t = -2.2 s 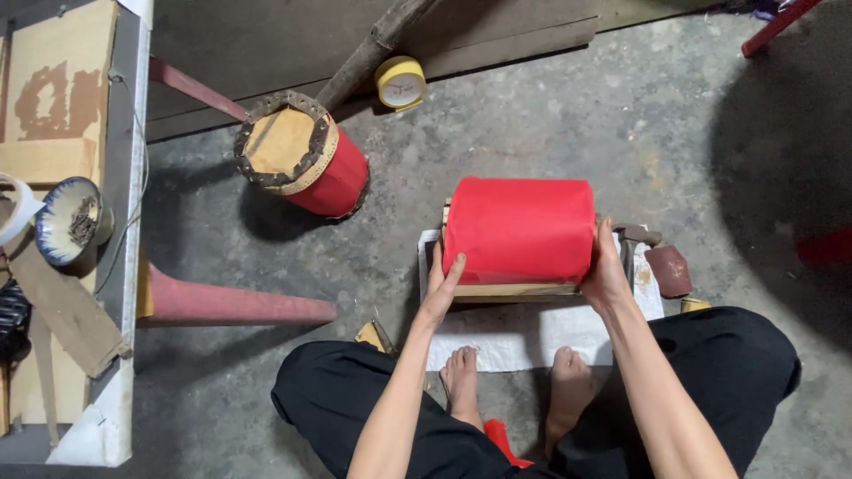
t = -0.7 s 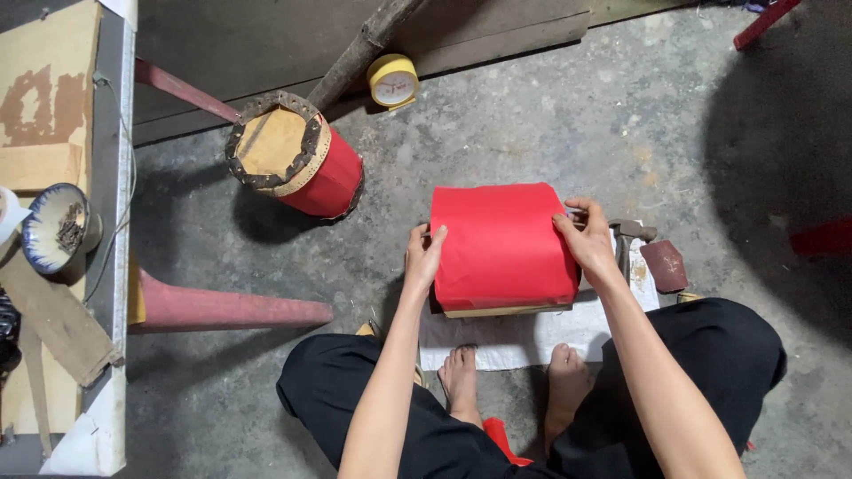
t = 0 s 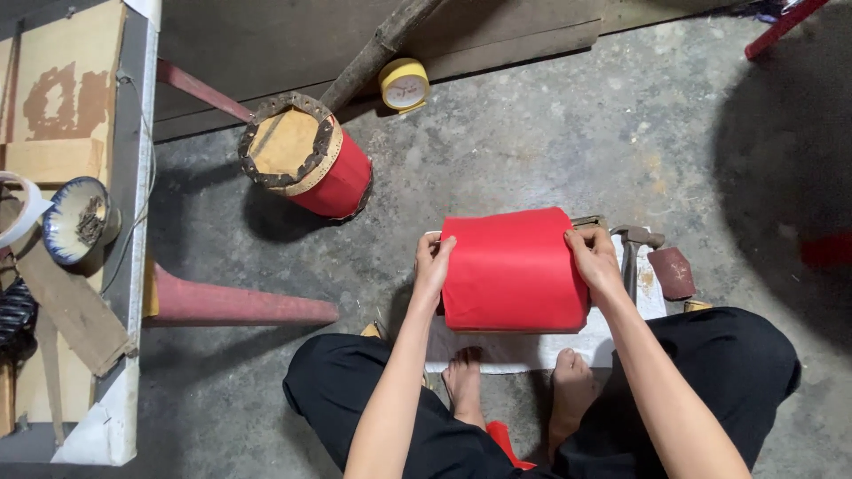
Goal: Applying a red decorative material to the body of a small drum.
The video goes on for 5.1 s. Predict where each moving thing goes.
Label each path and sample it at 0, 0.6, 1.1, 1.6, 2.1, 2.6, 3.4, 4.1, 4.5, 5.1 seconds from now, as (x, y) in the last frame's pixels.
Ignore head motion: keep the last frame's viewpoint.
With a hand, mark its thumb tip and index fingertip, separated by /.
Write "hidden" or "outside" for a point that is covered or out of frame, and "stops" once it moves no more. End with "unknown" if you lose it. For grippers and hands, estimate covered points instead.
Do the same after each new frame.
wooden slatted drum body: (514, 279) (513, 279) (510, 279) (514, 282) (511, 285) (518, 269) (508, 231) (509, 243) (509, 242) (509, 235)
red wrapping sheet with notched edge: (513, 270) (512, 268) (510, 268) (509, 273) (511, 275) (518, 261) (511, 245) (510, 264) stops
left hand: (455, 234)/(445, 236) (453, 232)/(444, 228) (450, 230)/(442, 226) (447, 238)/(441, 233) (447, 237)/(440, 233) (455, 233)/(442, 221) (462, 256)/(440, 230) (453, 249)/(437, 248) (446, 244)/(439, 239) (446, 242)/(438, 234)
right hand: (565, 233)/(569, 238) (596, 220)/(571, 242) (565, 223)/(561, 231) (613, 217)/(586, 221) (557, 229)/(558, 228) (562, 225)/(567, 214) (562, 245)/(576, 219) (566, 244)/(576, 240) (562, 238)/(577, 231) (560, 234)/(576, 222)

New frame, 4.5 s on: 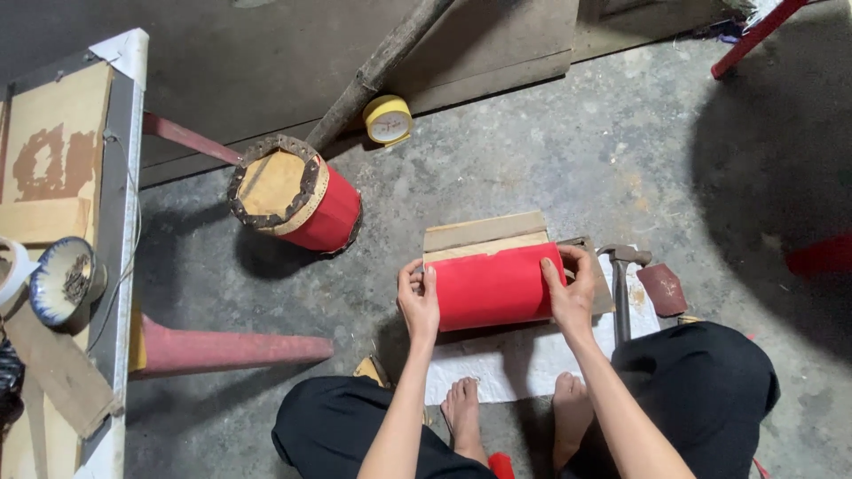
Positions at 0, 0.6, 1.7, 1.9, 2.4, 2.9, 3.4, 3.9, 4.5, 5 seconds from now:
red wrapping sheet with notched edge: (497, 286) (497, 292) (490, 290) (490, 291) (490, 288) (487, 287) (481, 294) (471, 295) (464, 294) (459, 293)
left hand: (430, 269)/(423, 264) (430, 268)/(422, 259) (514, 281)/(509, 243) (529, 283)/(524, 247) (530, 285)/(523, 248) (526, 285)/(522, 249) (517, 291)/(513, 260) (508, 293)/(504, 259) (505, 296)/(502, 263) (504, 296)/(495, 261)
right hand: (543, 257)/(557, 249) (541, 254)/(555, 241) (540, 257)/(554, 245) (541, 257)/(554, 244) (539, 261)/(556, 233) (537, 265)/(543, 237) (671, 311)/(659, 294) (714, 391)/(704, 376) (686, 413)/(682, 404) (686, 447)/(679, 437)

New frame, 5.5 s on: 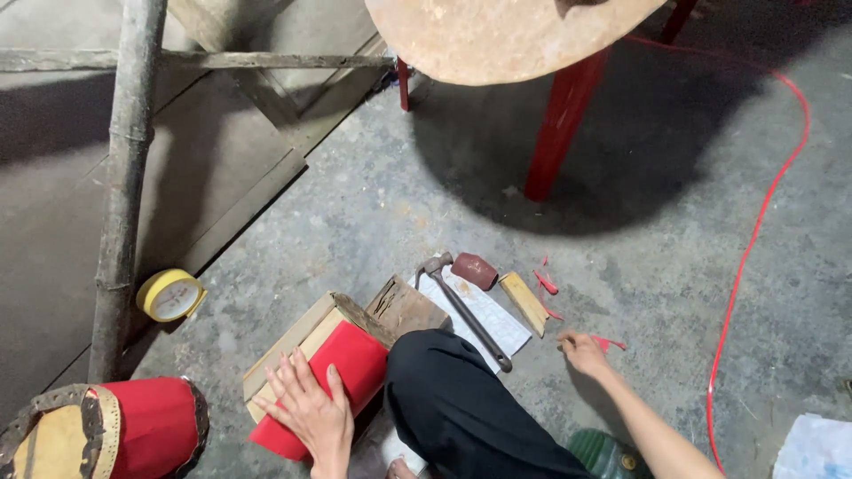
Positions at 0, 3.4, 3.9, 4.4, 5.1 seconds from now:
red wrapping sheet with notched edge: (324, 387) (411, 350) stops
creased red sheet: hidden (449, 36) (369, 109) (265, 205) (324, 268)
left hand: (333, 371)/(296, 351) (337, 171)/(348, 147) (384, 186)/(192, 78) (195, 265)/(196, 241) (280, 307)/(280, 301)
right hand: (565, 341)/(558, 338) outside unknown

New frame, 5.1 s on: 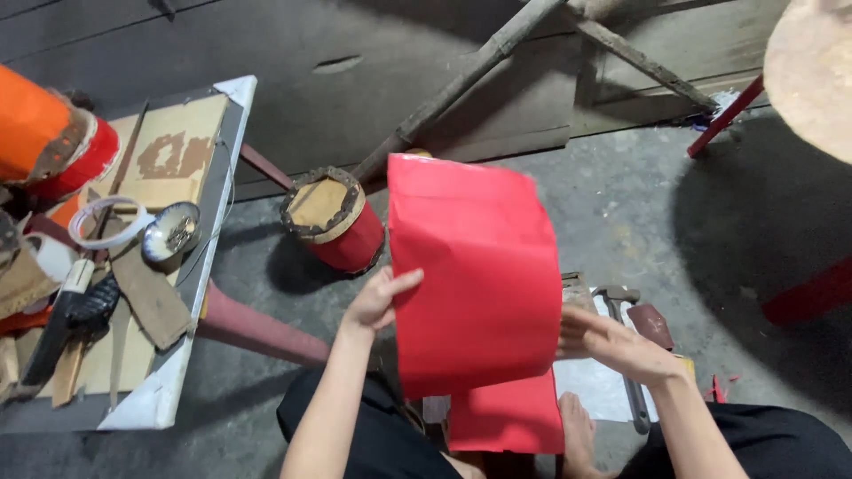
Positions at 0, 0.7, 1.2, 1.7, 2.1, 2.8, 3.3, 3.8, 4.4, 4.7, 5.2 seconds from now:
red wrapping sheet with notched edge: (503, 415) (503, 415) (503, 415) (503, 415) (503, 415) (503, 415) (503, 415) (503, 415) (464, 307) (450, 248) (416, 202)
creased red sheet: (474, 273) (504, 314) (467, 313) (485, 333) (493, 348) (459, 263) (466, 257) (344, 210) (354, 217) stops
left hand: (422, 273)/(425, 269) (441, 289)/(451, 288) (423, 278)/(425, 285) (439, 309)/(446, 301) (447, 318)/(458, 283) (372, 195)/(372, 198) (397, 266)/(394, 224) (309, 238)/(294, 218) (319, 241)/(307, 223) stops
right hand: (593, 336)/(548, 311) (577, 282)/(564, 269) (553, 284)/(543, 260) (522, 291)/(522, 302) (528, 292)/(533, 304) (560, 327)/(539, 322) (543, 296)/(522, 283) (540, 362)/(561, 354) (534, 367)/(551, 343) (540, 320)/(528, 319) (540, 272)/(524, 281)

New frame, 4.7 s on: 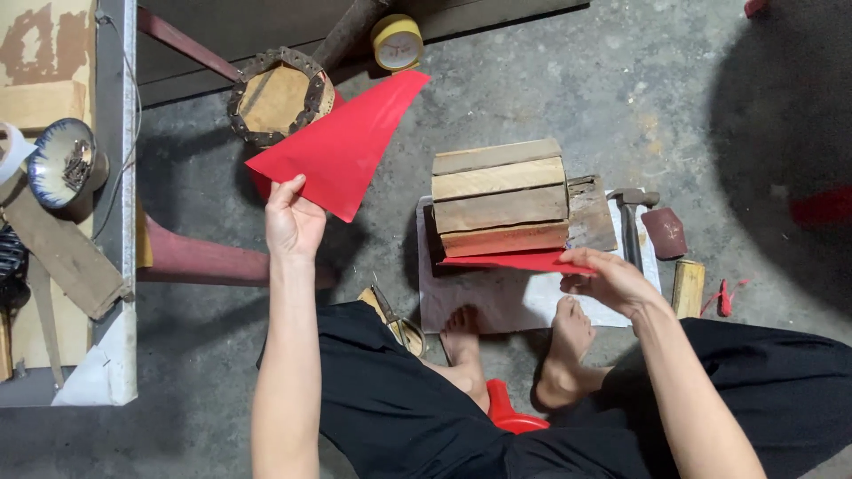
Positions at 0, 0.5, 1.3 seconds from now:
red wrapping sheet with notched edge: (514, 261) (432, 167) (449, 87)
creased red sheet: (339, 149) (347, 148) (362, 158)
left hand: (301, 178)/(282, 158) (307, 175)/(290, 156) (323, 183)/(309, 169)
right hand: (577, 257)/(561, 255) (580, 200)/(559, 211) (561, 195)/(567, 194)

